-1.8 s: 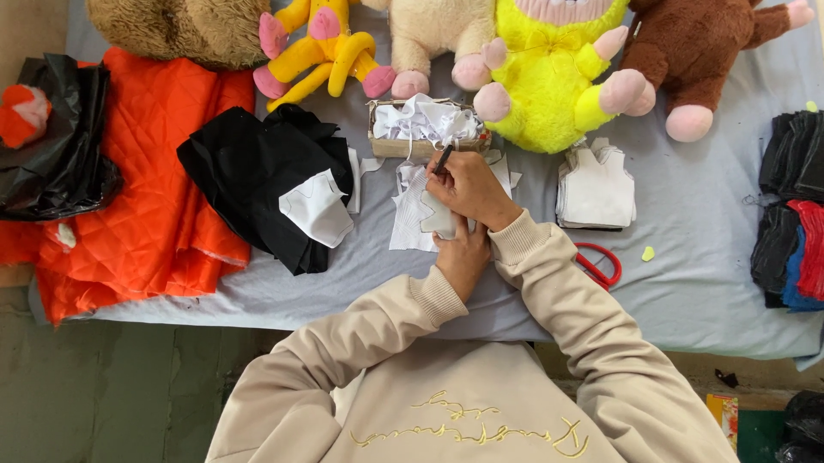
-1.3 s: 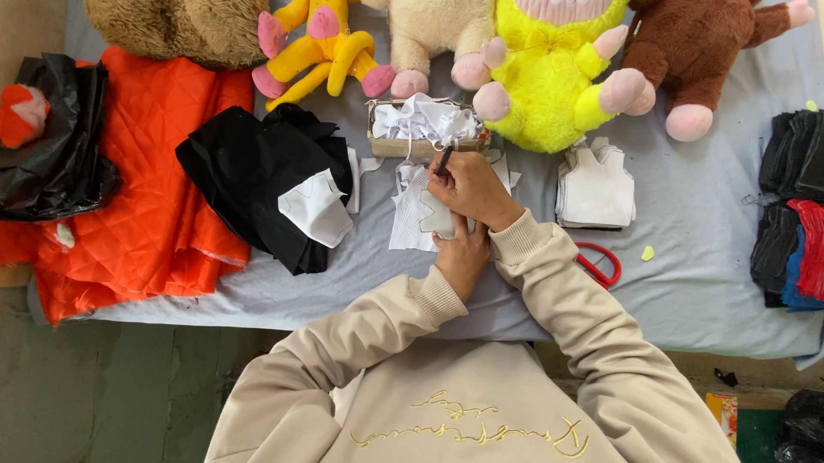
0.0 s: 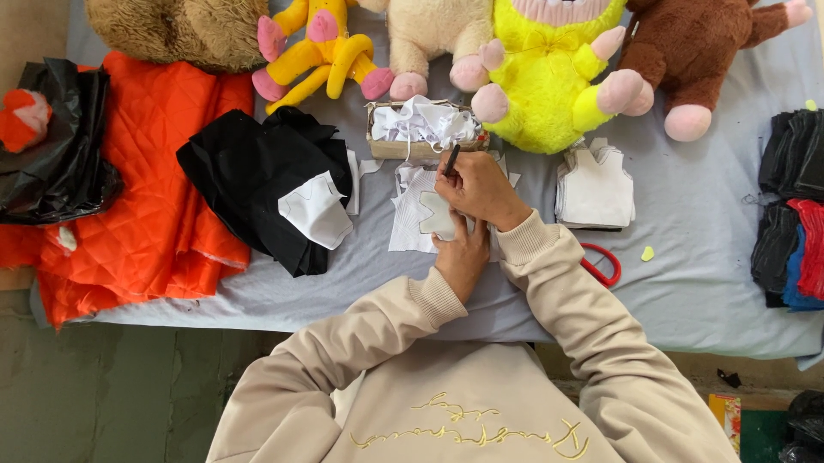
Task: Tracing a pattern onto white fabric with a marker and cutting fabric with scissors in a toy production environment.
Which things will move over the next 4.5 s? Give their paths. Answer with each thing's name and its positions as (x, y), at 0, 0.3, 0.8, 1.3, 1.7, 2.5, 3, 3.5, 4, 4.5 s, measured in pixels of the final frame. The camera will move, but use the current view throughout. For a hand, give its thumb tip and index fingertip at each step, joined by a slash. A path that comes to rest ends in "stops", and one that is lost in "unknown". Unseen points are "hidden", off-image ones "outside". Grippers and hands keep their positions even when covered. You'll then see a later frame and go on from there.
black marker pen: (451, 162) (450, 162) (452, 161) (455, 160) (462, 160) (471, 157) (483, 155) (518, 166) (525, 254) (525, 254)
cardboard pattern template: (442, 216) (441, 216) (442, 217) (443, 215) (444, 214) (447, 213) (451, 212) (465, 235) (465, 244) (465, 244)
white ribbed fabric piece: (418, 215) (418, 215) (418, 215) (418, 215) (418, 215) (418, 215) (418, 215) (418, 215) (422, 217) (436, 204)
red-handled scissors: (594, 262) (594, 262) (594, 262) (594, 262) (594, 262) (594, 262) (594, 262) (570, 253) (552, 246) (562, 257)
left hand: (476, 237)/(479, 217) (476, 237)/(479, 217) (475, 238)/(479, 218) (474, 238)/(476, 221) (473, 238)/(474, 221) (470, 238)/(474, 219) (471, 237)/(475, 218) (471, 272)/(483, 246) (411, 208)/(396, 186) (426, 192)/(418, 195)
right hand: (434, 179)/(445, 179) (435, 177)/(444, 180) (438, 175)/(447, 178) (439, 173)/(447, 176) (447, 168)/(453, 174) (454, 169)/(461, 173) (466, 169)/(472, 171) (504, 168)/(506, 184) (529, 247)/(537, 241) (578, 285)/(588, 261)

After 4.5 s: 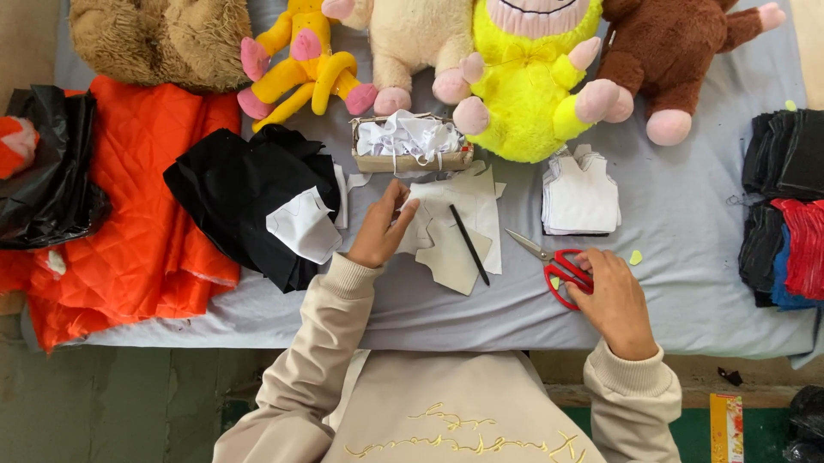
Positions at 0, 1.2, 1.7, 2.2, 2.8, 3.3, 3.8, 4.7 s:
white ribbed fabric piece: (418, 216) (474, 226) (484, 239) (476, 236) (472, 228) (469, 217) (437, 184) (451, 189)
red-handled scissors: (551, 262) (562, 221) (561, 196) (566, 188) (560, 181) (541, 186) (537, 234) (509, 271)
left hand: (414, 202)/(406, 205) (425, 198)/(425, 181) (436, 223)/(455, 221) (443, 231)/(440, 232) (450, 247)/(459, 224) (471, 260)/(480, 247) (456, 199)/(443, 154) (483, 222)/(457, 150)
right hand: (570, 289)/(579, 265) (503, 239)/(515, 203) (512, 224)/(520, 197) (516, 221)/(535, 185) (513, 214)/(527, 181) (495, 208)/(502, 184) (548, 245)/(496, 234) (512, 306)/(470, 290)

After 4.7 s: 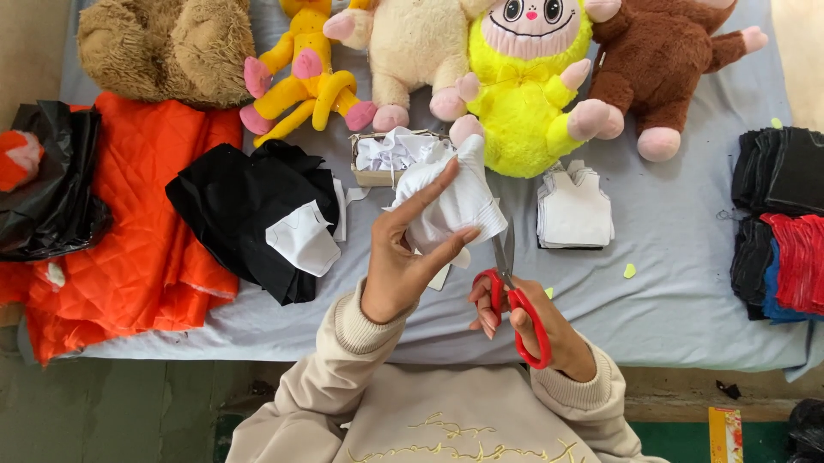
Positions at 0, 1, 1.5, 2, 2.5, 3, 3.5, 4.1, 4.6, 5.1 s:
right hand: (510, 317)/(468, 301) (498, 311)/(475, 313) (497, 306)/(478, 315) (498, 305)/(479, 317) (495, 304)/(480, 317) (498, 309)/(483, 320) (498, 310)/(486, 320) stops

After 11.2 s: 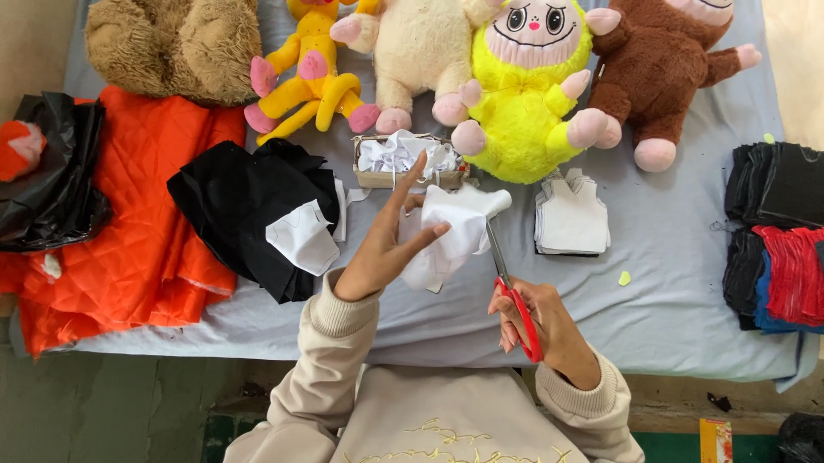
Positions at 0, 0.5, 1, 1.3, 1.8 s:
left hand: (448, 223)/(427, 149) (463, 241)/(453, 192) (447, 207)/(460, 191) (459, 212)/(475, 192) (468, 216)/(480, 184)

